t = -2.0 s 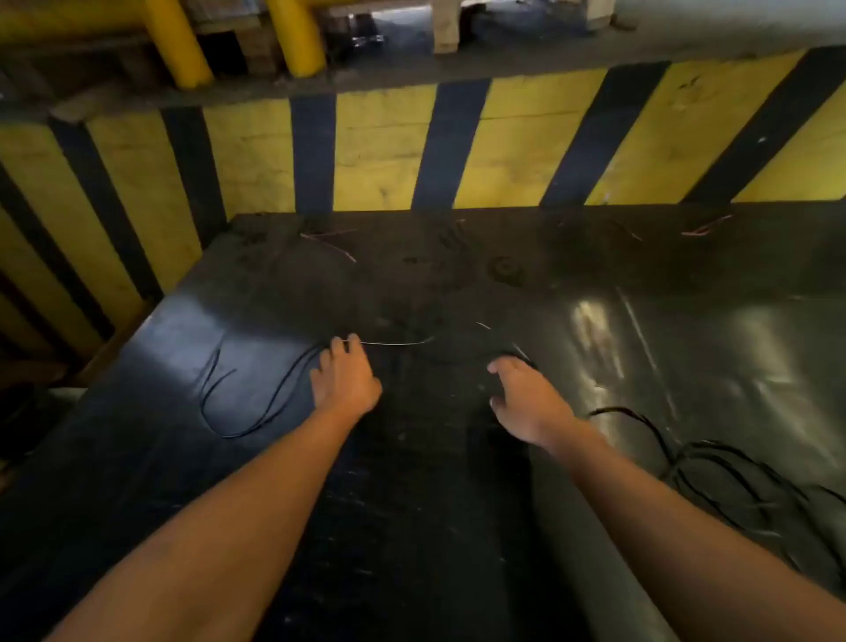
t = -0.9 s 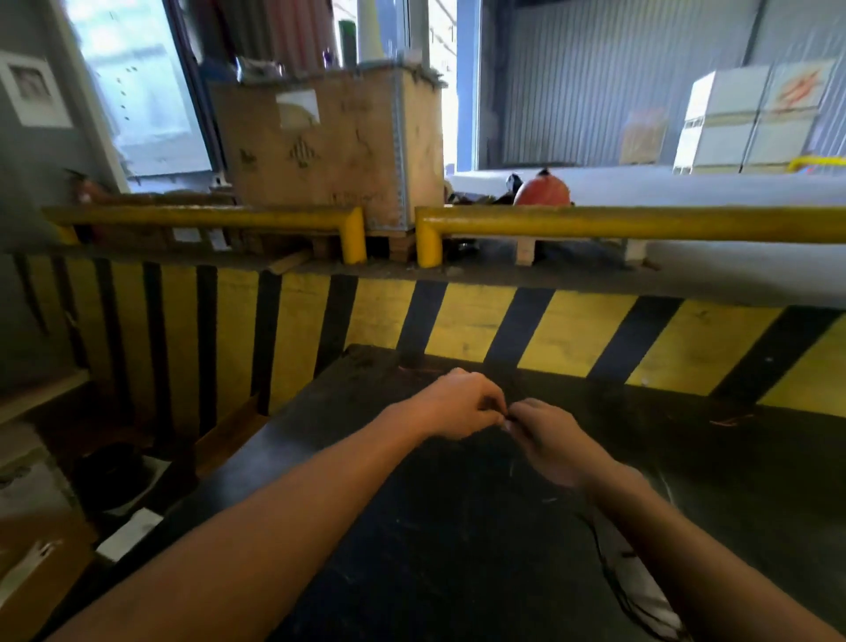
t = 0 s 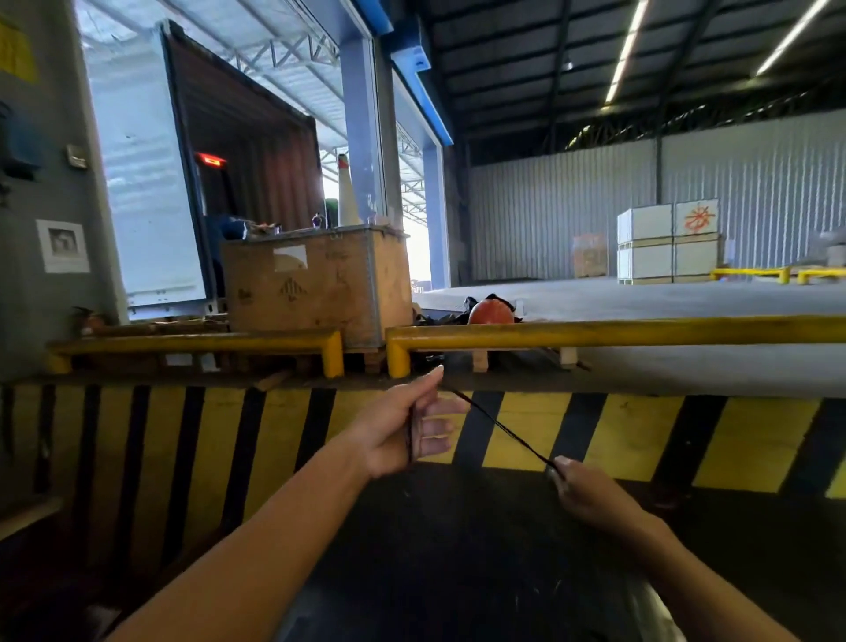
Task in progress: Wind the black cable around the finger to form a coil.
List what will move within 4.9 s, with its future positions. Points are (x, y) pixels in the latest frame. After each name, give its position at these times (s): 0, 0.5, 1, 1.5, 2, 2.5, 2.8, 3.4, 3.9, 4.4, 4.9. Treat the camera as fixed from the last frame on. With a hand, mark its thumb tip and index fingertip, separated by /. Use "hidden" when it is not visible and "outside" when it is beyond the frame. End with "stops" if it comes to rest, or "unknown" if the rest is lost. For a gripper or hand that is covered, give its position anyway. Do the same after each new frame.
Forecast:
black cable: (496, 422) (482, 441) (491, 414) (473, 475) (461, 421) (515, 446) (456, 430) (520, 429) (507, 511) (491, 379) (520, 449)
left hand: (447, 372)/(433, 405) (433, 369)/(447, 356) (487, 359)/(528, 356) (497, 450)/(513, 460) (485, 363)/(501, 353) (523, 389)/(566, 390) (468, 382)/(481, 370) (519, 371)/(558, 363) (544, 463)/(578, 483) (497, 340)/(517, 331) (525, 391)/(577, 394)
right hand: (547, 470)/(545, 476) (541, 433)/(546, 447) (497, 469)/(485, 470) (565, 390)/(576, 399) (480, 563)/(483, 578) (541, 452)/(539, 455) (502, 540)/(495, 542) (485, 543)/(485, 547) (557, 431)/(576, 431) (524, 514)/(527, 531) (581, 386)/(585, 411)

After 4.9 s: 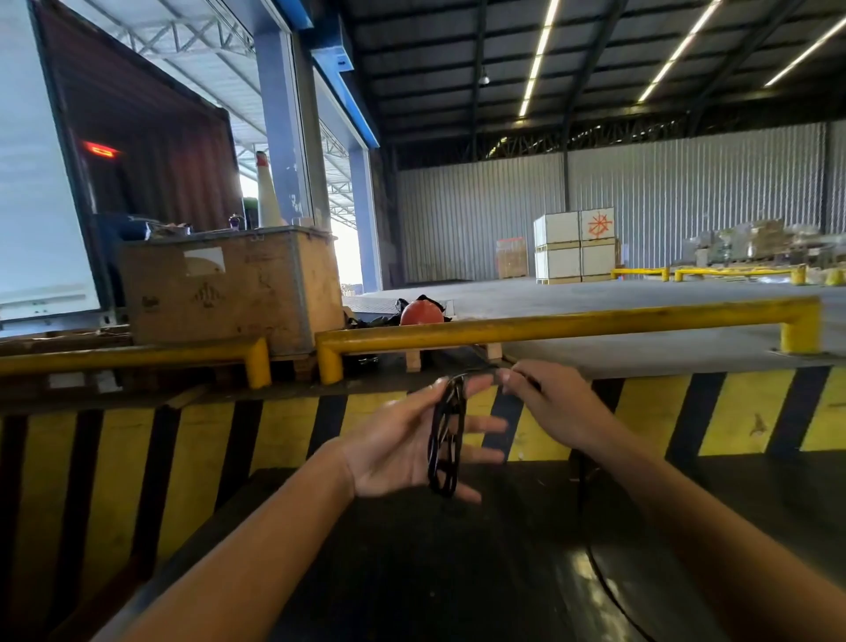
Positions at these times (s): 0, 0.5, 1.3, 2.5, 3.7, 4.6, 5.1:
black cable: (447, 437) (409, 349) (415, 356) (404, 438) (447, 505) (431, 622) outside
left hand: (448, 381)/(494, 380) (419, 322)/(439, 339) (417, 314)/(444, 307) (431, 396)/(446, 406) (487, 420)/(492, 504) (428, 517)/(431, 577) outside
right hand: (499, 374)/(504, 397) (453, 453)/(455, 474) (451, 499)/(448, 516) (480, 413)/(493, 425) (471, 466)/(500, 520) (451, 605)/(433, 580) outside

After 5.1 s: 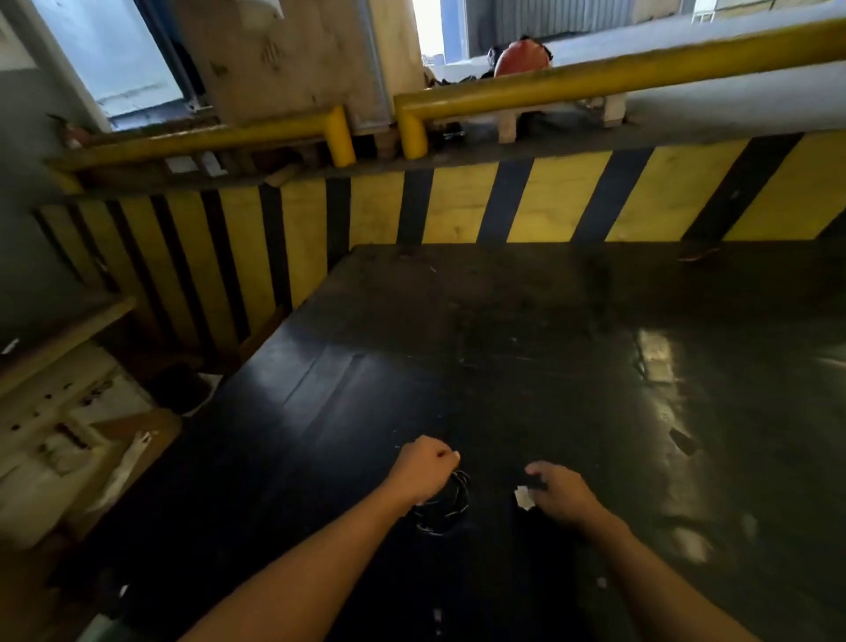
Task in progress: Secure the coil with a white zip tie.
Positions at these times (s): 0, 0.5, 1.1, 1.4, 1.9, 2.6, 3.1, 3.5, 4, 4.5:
black cable: (440, 502) (401, 459) (445, 258) (448, 228) (419, 227) (422, 217) (424, 190) (426, 198) (425, 199) (419, 195)
white and black cable tie: (525, 498) (476, 397) (496, 193) (495, 165) (466, 164) (482, 89) (441, 120) (439, 127) (429, 132) (426, 119)
left hand: (454, 452)/(453, 473) (436, 421)/(442, 426) (488, 199)/(477, 218) (494, 162)/(500, 189) (467, 170)/(453, 186) (455, 146)/(449, 162) (424, 78)/(460, 63) (434, 64)/(450, 127) (433, 61)/(457, 134) (424, 57)/(444, 140)
right hand: (531, 491)/(524, 471) (481, 399)/(482, 395) (497, 207)/(490, 184) (498, 181)/(485, 159) (474, 177)/(457, 171) (523, 59)/(508, 72) (449, 112)/(439, 114) (452, 112)/(448, 101) (420, 173)/(415, 148) (416, 144)/(409, 137)

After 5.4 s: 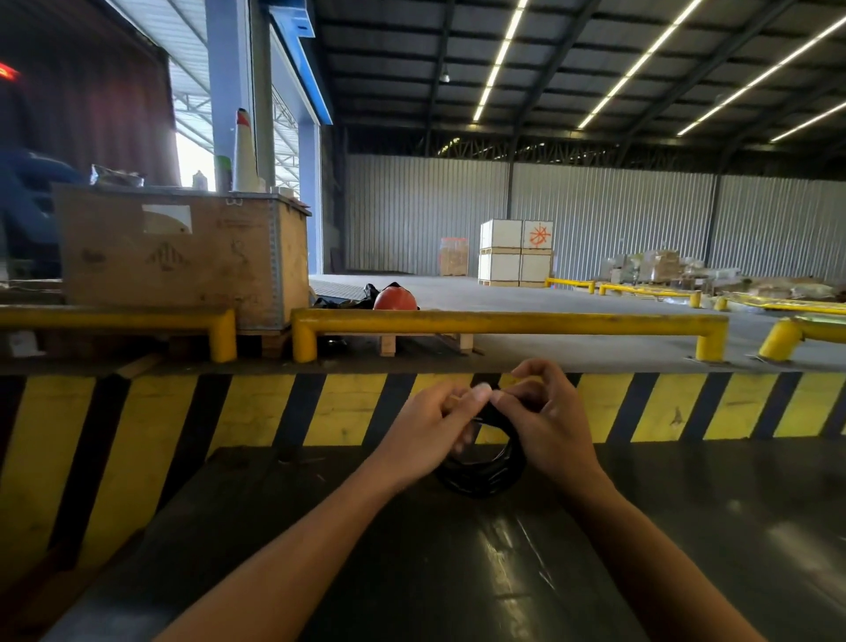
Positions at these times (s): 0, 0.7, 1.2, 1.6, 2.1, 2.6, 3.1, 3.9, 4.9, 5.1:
black cable: (478, 453) (496, 629) outside outside (441, 549) (414, 505) (424, 477) (422, 477) (439, 438) (445, 440)
white and black cable tie: (488, 409) (538, 622) (510, 601) (485, 584) (450, 559) (420, 516) (428, 492) (437, 496) (463, 475) (467, 478)
white and black cable tie: hidden outside outside outside (476, 504) (465, 473) (462, 434) (463, 413) (471, 418) (488, 423)
left hand: (485, 390)/(487, 403) (483, 628)/(491, 619) outside outside (470, 500)/(479, 503) (456, 455)/(465, 472) (465, 427)/(470, 441) (455, 421)/(457, 437) (432, 388)/(440, 406) (433, 428)/(439, 417)
right hand: (491, 391)/(505, 368) (549, 608)/(546, 610) outside outside (480, 493)/(470, 481) (457, 466)/(455, 444) (469, 419)/(464, 423) (471, 393)/(468, 375) (464, 409)/(463, 404) (476, 417)/(472, 411)

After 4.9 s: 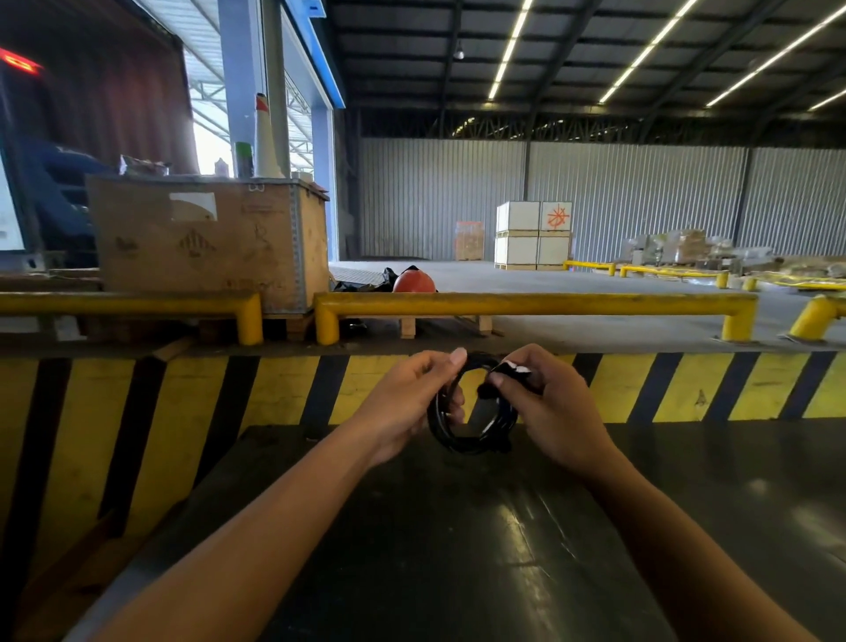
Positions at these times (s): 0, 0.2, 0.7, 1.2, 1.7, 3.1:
black cable: (471, 404) (477, 407) (491, 431) (495, 443) (492, 441) outside
white and black cable tie: (494, 438) (497, 442) (491, 466) (492, 484) (486, 481) outside
white and black cable tie: (509, 375) (522, 380) (505, 388) (493, 388) (490, 390) outside
left hand: (464, 356)/(470, 375) (465, 395)/(470, 386) (487, 408)/(503, 398) (496, 416)/(508, 401) (495, 412)/(501, 409) outside
right hand: (494, 376)/(494, 372) (505, 384)/(502, 379) (509, 382)/(507, 375) (507, 377)/(492, 377) (506, 412)/(496, 395) outside

